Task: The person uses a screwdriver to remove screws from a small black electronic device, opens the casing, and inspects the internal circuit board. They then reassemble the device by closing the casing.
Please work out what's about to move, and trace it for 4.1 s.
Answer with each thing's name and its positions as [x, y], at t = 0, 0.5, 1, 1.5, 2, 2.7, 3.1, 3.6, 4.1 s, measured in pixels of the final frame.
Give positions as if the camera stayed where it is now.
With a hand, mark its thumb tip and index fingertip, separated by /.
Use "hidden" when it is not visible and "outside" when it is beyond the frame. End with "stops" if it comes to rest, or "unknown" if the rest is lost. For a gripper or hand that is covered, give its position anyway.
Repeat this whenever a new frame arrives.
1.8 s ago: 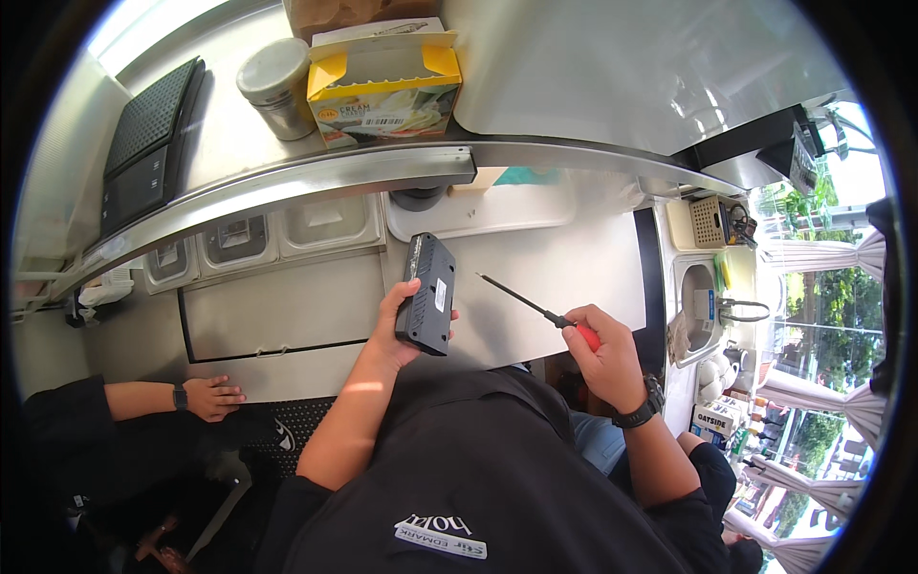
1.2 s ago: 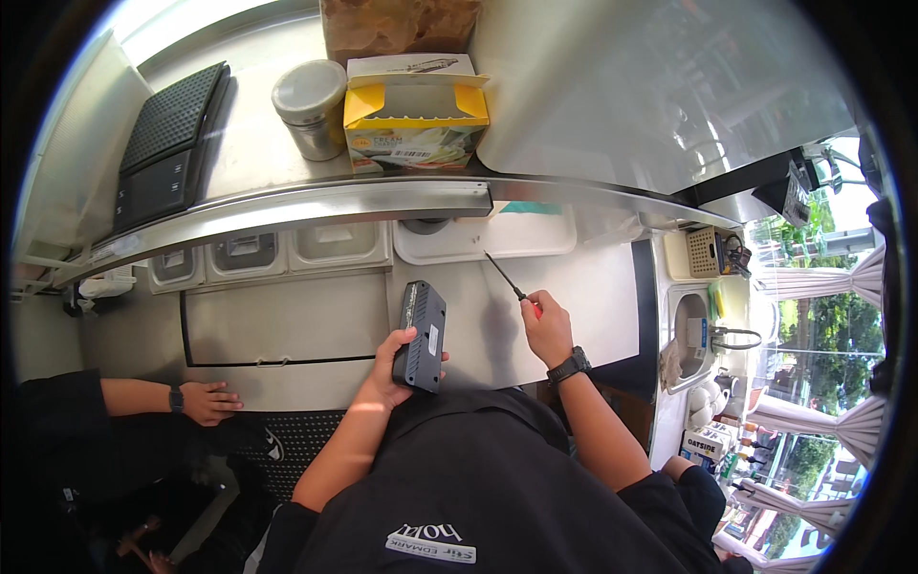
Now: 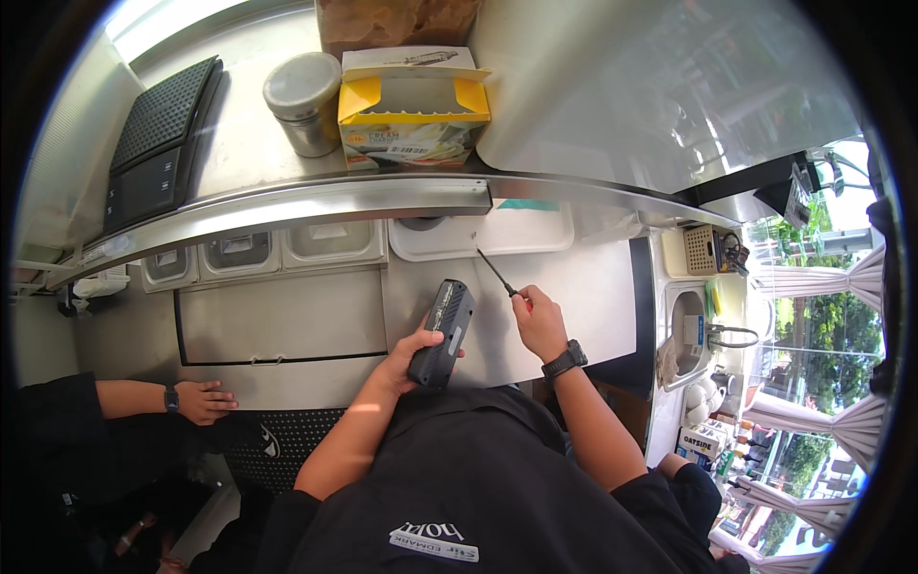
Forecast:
red-handled screwdriver: [512, 291] [525, 286] [534, 277] [542, 270] [548, 265] [557, 280] [530, 374] [518, 399] [511, 390]
black electronic device with keypad front casing: [442, 333] [481, 301] [476, 288] [478, 289] [476, 274] [471, 279] [431, 305] [432, 312] [440, 317]
black plastic back cover: [452, 334] hidden hidden hidden hidden [481, 280] [434, 305] [435, 312] [448, 318]
left hand: [439, 335]/[456, 322] [482, 328]/[484, 246] [477, 312]/[485, 247] [478, 314]/[488, 246] [483, 290]/[478, 243] [470, 271]/[487, 263] [388, 281]/[463, 275] [388, 288]/[467, 281] [417, 301]/[464, 302]
right hand: [517, 296]/[519, 297] [532, 296]/[534, 294] [544, 286]/[545, 281] [550, 275]/[549, 271] [553, 271]/[553, 269] [563, 290]/[561, 290] [545, 387]/[544, 375] [535, 416]/[537, 402] [524, 404]/[529, 394]

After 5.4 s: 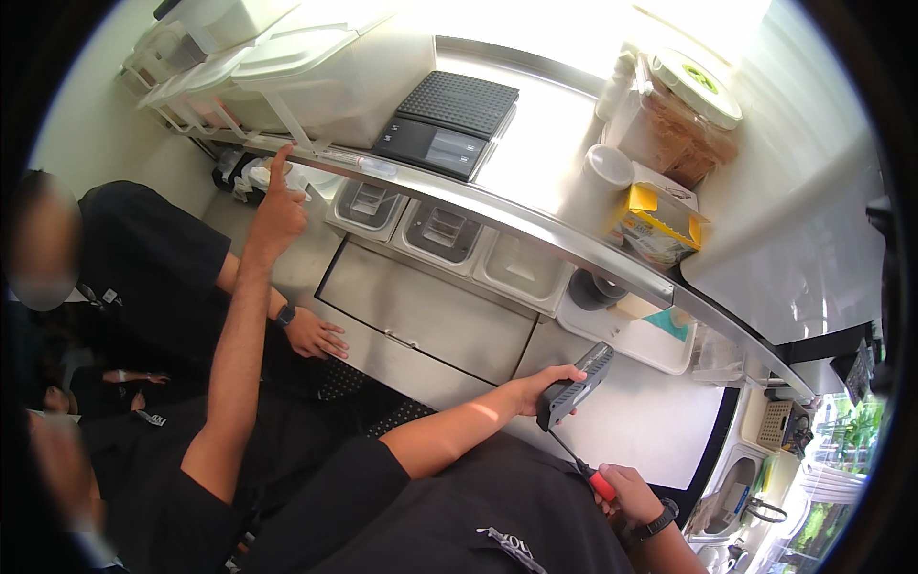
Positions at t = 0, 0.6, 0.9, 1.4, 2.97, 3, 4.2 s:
black electronic device with keypad front casing: [575, 385] [556, 372] [557, 375] [563, 380] [559, 377] stops
black plastic back cover: [581, 389] [562, 377] [563, 380] [570, 385] [567, 384] stops
left hand: [583, 374]/[586, 391] [558, 355]/[572, 373] [556, 359]/[572, 375] [562, 367]/[576, 382] [557, 366]/[574, 381] [558, 366]/[574, 382] [559, 359]/[579, 375]
right hand: [598, 472]/[595, 483] [588, 473]/[599, 471] [587, 472]/[595, 471] [589, 464]/[591, 483] [587, 470]/[598, 471] [587, 471]/[598, 471] [596, 462]/[607, 460]

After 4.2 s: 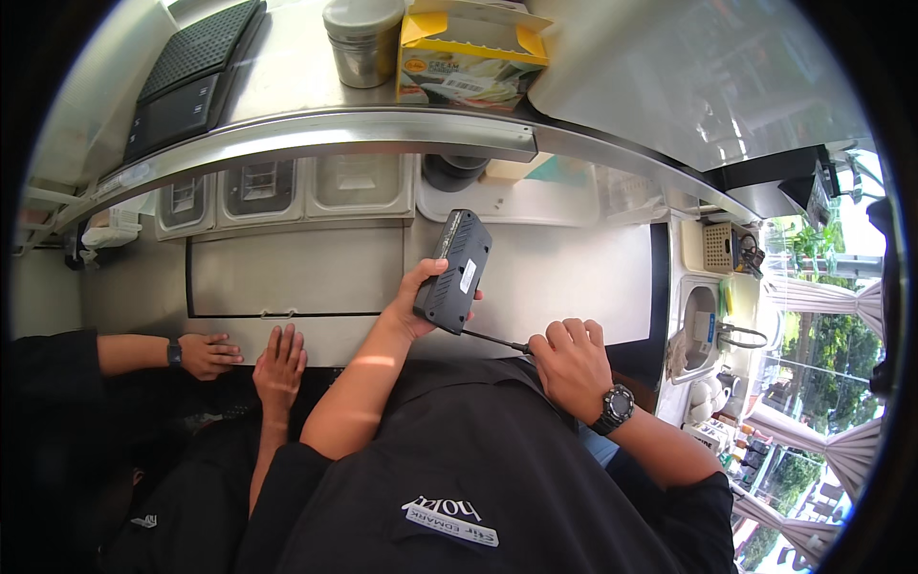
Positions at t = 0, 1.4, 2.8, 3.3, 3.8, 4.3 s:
red-handled screwdriver: [522, 347] [526, 347] [527, 345] [527, 343] [544, 340] [555, 264]
black electronic device with keypad front casing: [452, 271] [454, 271] [450, 267] [450, 268] [438, 263] [433, 275]
black plastic back cover: [462, 274] [464, 274] [460, 269] [458, 270] [445, 263] [440, 277]
tiny metal screw: hidden hidden hidden hidden [477, 319] [512, 216]
left hand: [441, 260]/[474, 266] [441, 260]/[476, 264] [439, 256]/[473, 259] [432, 254]/[471, 257] [412, 246]/[461, 247] [411, 262]/[453, 263]
right hand: [533, 355]/[545, 349] [538, 360]/[545, 353] [543, 354]/[548, 344] [544, 354]/[543, 342] [563, 353]/[562, 340] [554, 279]/[564, 266]

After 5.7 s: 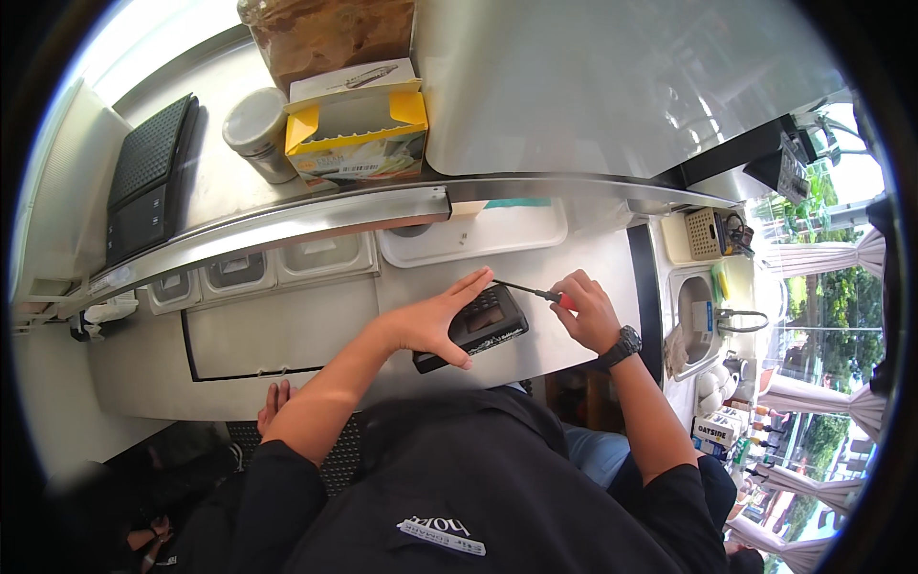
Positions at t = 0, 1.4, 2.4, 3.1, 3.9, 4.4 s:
red-handled screwdriver: [546, 296] [554, 271] [547, 311] stops
black electronic device with keypad front casing: [472, 327] [466, 278] [467, 330] [444, 316] [440, 311] [450, 314]
black plastic back cover: hidden hidden [481, 334] [467, 323] [450, 323] [468, 323]
left hand: [462, 370]/[491, 271] [472, 293]/[470, 246] [483, 359]/[443, 287] [475, 337]/[413, 290] [462, 338]/[424, 279] [469, 339]/[432, 285]
right hand: [556, 307]/[556, 294] [558, 283]/[562, 268] [515, 333]/[502, 300] [482, 306]/[436, 302] [466, 310]/[438, 302] [482, 315]/[462, 307]

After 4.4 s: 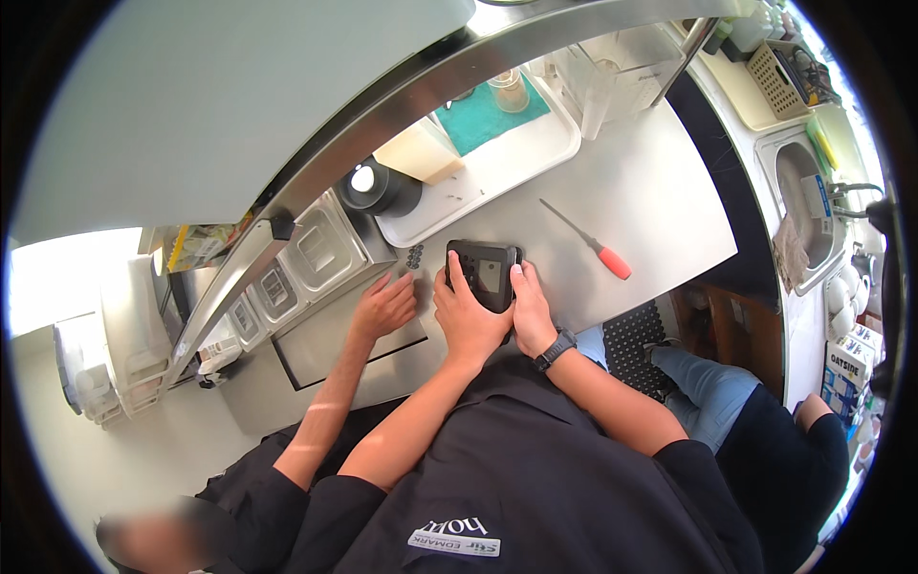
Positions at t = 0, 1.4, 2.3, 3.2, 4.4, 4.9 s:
black electronic device with keypad front casing: [480, 276] [451, 296] [421, 301] [415, 305] [431, 307] [449, 297]
black plastic back cover: [505, 278] [483, 289] stops
left hand: [513, 296]/[447, 252] [478, 312]/[418, 270] [417, 312]/[433, 286] [398, 311]/[430, 280] [435, 312]/[438, 277] [479, 318]/[423, 267]
right hand: [517, 266]/[498, 262] [518, 275]/[529, 257] [509, 287]/[517, 264] [506, 279]/[509, 261] [478, 272]/[477, 265] [432, 315]/[462, 252]

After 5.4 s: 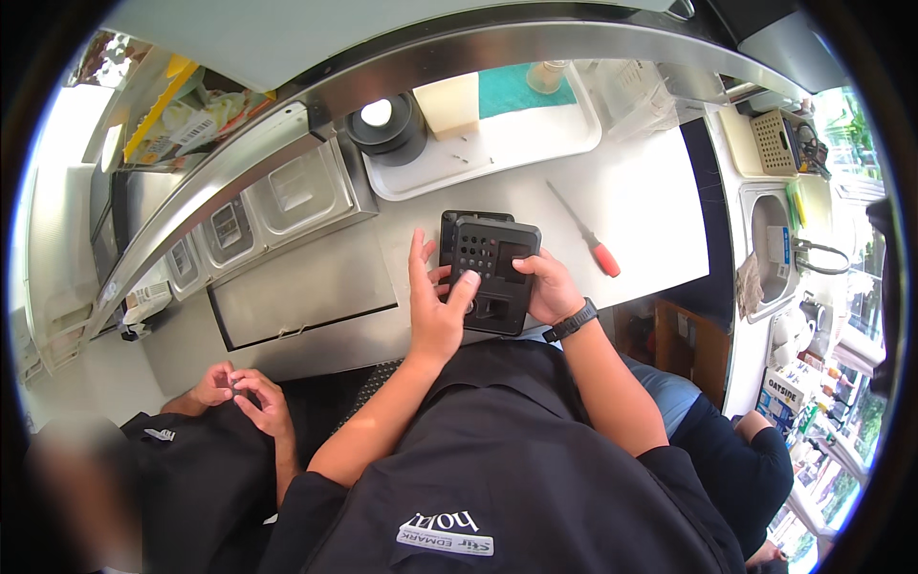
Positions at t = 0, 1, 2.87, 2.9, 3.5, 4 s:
black electronic device with keypad front casing: [493, 277] [519, 283] [511, 287] [511, 287] [497, 292] [525, 300]
blue circuit board: hidden [479, 257] [472, 268] [473, 268] [456, 258] [478, 273]
left hand: [470, 274]/[420, 232] [467, 256]/[472, 243] [461, 279]/[457, 253] [461, 279]/[456, 253] [456, 281]/[445, 238] [472, 298]/[454, 248]
right hand: [517, 262]/[496, 241] [559, 261]/[514, 235] [558, 265]/[504, 241] [557, 266]/[503, 242] [546, 274]/[498, 247] [563, 271]/[534, 262]

